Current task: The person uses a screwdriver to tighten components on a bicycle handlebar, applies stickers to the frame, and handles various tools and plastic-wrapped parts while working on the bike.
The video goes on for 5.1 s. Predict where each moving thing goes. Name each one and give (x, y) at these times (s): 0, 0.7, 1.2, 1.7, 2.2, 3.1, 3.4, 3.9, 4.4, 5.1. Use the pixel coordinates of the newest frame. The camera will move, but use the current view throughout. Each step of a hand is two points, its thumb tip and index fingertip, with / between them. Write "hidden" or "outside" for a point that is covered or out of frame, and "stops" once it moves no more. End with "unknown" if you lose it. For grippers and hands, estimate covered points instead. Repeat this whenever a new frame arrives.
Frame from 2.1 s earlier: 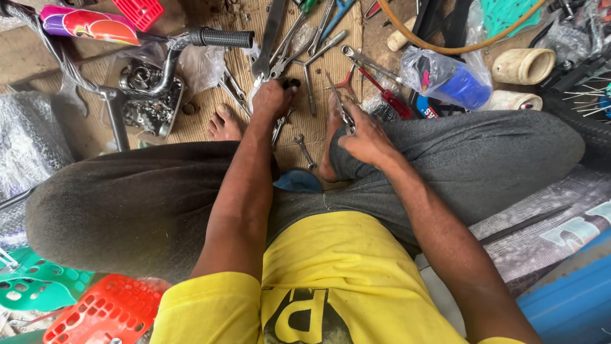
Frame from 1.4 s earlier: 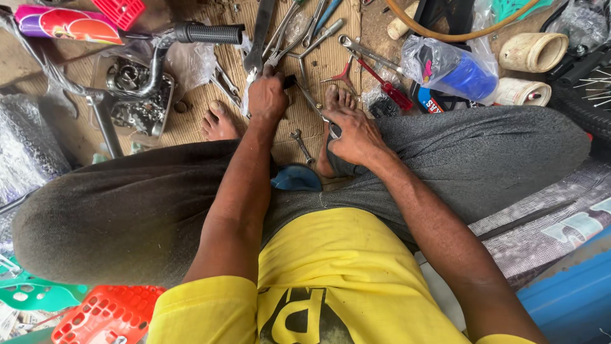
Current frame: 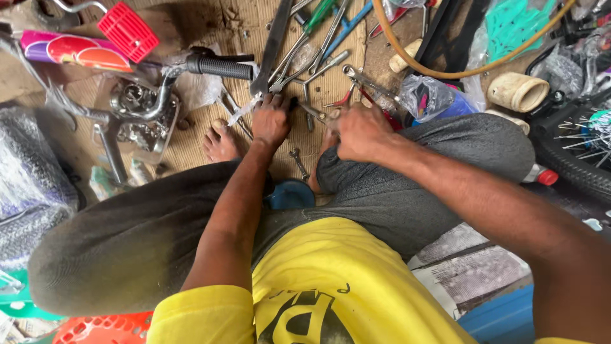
large metal scissors: (327, 118) (329, 124) (324, 122) (325, 118) (330, 105) (337, 107) (339, 105) (337, 109) (332, 107) (331, 106)
black brake lever: (290, 102) (287, 98) (289, 102) (291, 101) (290, 96) (286, 90) (282, 95) (291, 95) stops
left hand: (286, 113)/(292, 98) (288, 114)/(285, 93) (281, 115)/(282, 104) (281, 117)/(280, 112) (286, 111)/(287, 94) (282, 107)/(280, 77) (284, 107)/(266, 90) (287, 107)/(284, 89) (277, 103)/(284, 93) (278, 102)/(285, 91)
right hand: (347, 141)/(333, 126) (348, 152)/(335, 125) (343, 144)/(334, 122) (350, 148)/(331, 125) (349, 120)/(335, 100) (365, 129)/(347, 115) (368, 128)/(344, 109) (362, 130)/(347, 117) (362, 132)/(340, 112) (361, 132)/(342, 110)

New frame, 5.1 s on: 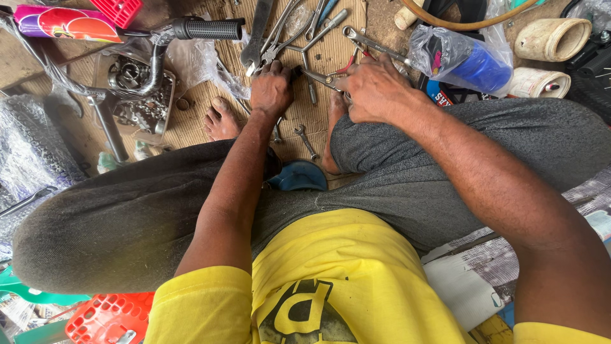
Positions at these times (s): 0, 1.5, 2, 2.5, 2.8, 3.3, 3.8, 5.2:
large metal scissors: (331, 81) (329, 82) (320, 86) (313, 86) (322, 84) (318, 95) (315, 85) (368, 21)
black brake lever: (293, 73) (294, 72) (291, 79) (288, 81) (288, 82) (293, 77) (291, 75) (282, 19)
left hand: (280, 84)/(287, 72) (281, 84)/(287, 73) (283, 85)/(288, 72) (279, 95)/(284, 78) (279, 93)/(283, 78) (287, 85)/(288, 74) (285, 87)/(285, 75) (297, 35)/(282, 28)
right hand: (365, 106)/(343, 84) (359, 107)/(340, 86) (348, 110)/(349, 102) (335, 115)/(333, 102) (333, 103)/(332, 95) (337, 116)/(329, 103) (338, 110)/(333, 96) (381, 50)/(371, 47)

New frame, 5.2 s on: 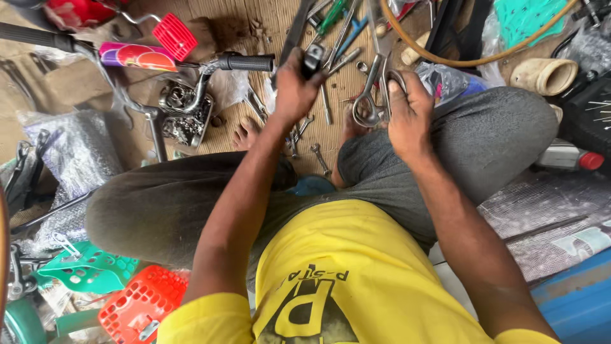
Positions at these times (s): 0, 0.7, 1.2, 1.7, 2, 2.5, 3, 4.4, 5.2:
large metal scissors: (380, 65) (339, 112) (387, 95) (376, 159) (362, 143) (320, 139) (328, 111) (287, 143) (279, 131)
black brake lever: (311, 62) (319, 138) (301, 110) (265, 122) (279, 136) (264, 117) (214, 124) (226, 131) (239, 116)
left hand: (323, 75)/(311, 69) (325, 156)/(318, 145) (297, 114)/(301, 114) (287, 134)/(281, 101) (298, 132)/(297, 115) (285, 108)/(276, 104) (244, 119)/(225, 102) (249, 117)/(234, 119) (246, 119)/(238, 107)
right hand: (390, 87)/(382, 85) (369, 145)/(375, 123) (360, 93)/(367, 57) (363, 151)/(349, 141) (401, 130)/(361, 111) (332, 169)/(327, 163) (303, 127)/(295, 77) (289, 167)/(287, 160) (284, 150)/(288, 146)

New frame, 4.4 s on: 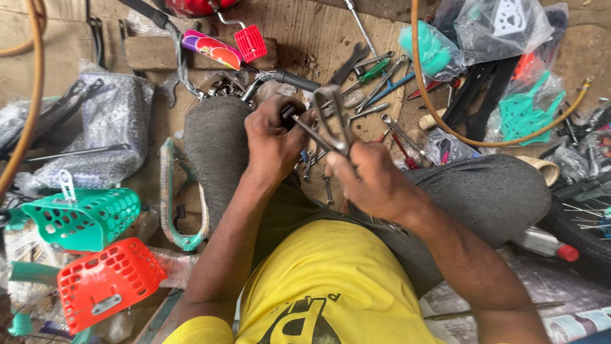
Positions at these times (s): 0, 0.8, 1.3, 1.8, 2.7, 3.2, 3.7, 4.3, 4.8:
large metal scissors: (336, 139) (333, 127) (360, 149) (325, 120) (309, 118) (372, 167) (363, 176) (326, 164) (322, 134)
black brake lever: (289, 116) (299, 110) (300, 109) (303, 105) (299, 95) (305, 120) (291, 126) (293, 136) (292, 127)
left hand: (312, 111)/(299, 108) (303, 114)/(303, 102) (301, 109)/(297, 100) (304, 104)/(297, 93) (298, 94)/(304, 80) (310, 124)/(310, 93) (295, 131)/(296, 105) (302, 139)/(294, 117) (309, 135)/(300, 112)
right hand: (332, 158)/(330, 154) (333, 144)/(335, 142) (335, 141)/(335, 140) (332, 138)/(332, 131) (330, 129)/(332, 124) (350, 156)/(332, 138) (357, 162)/(332, 141) (338, 168)/(334, 145) (331, 157)/(337, 152)

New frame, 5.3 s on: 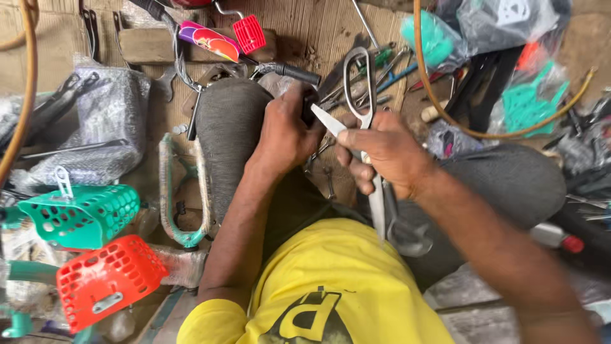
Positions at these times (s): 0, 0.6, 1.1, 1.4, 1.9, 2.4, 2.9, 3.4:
large metal scissors: (365, 151) (382, 155) (399, 139) (345, 152) (330, 160) (339, 167) (328, 154) (346, 162)
black brake lever: (309, 107) (317, 111) (293, 109) (311, 106) (289, 119) (293, 144) (304, 141) (334, 145)
left hand: (320, 113)/(312, 89) (324, 113)/(317, 86) (316, 117)/(311, 80) (333, 118)/(324, 77) (309, 129)/(299, 96) (321, 148)/(309, 131) (329, 144)/(319, 130) (345, 152)/(340, 128)
right hand: (342, 139)/(344, 130) (356, 137)/(353, 140) (386, 140)/(381, 118) (326, 139)/(326, 129) (326, 164)/(325, 136) (337, 190)/(331, 165) (335, 176)/(332, 149) (362, 176)/(363, 160)

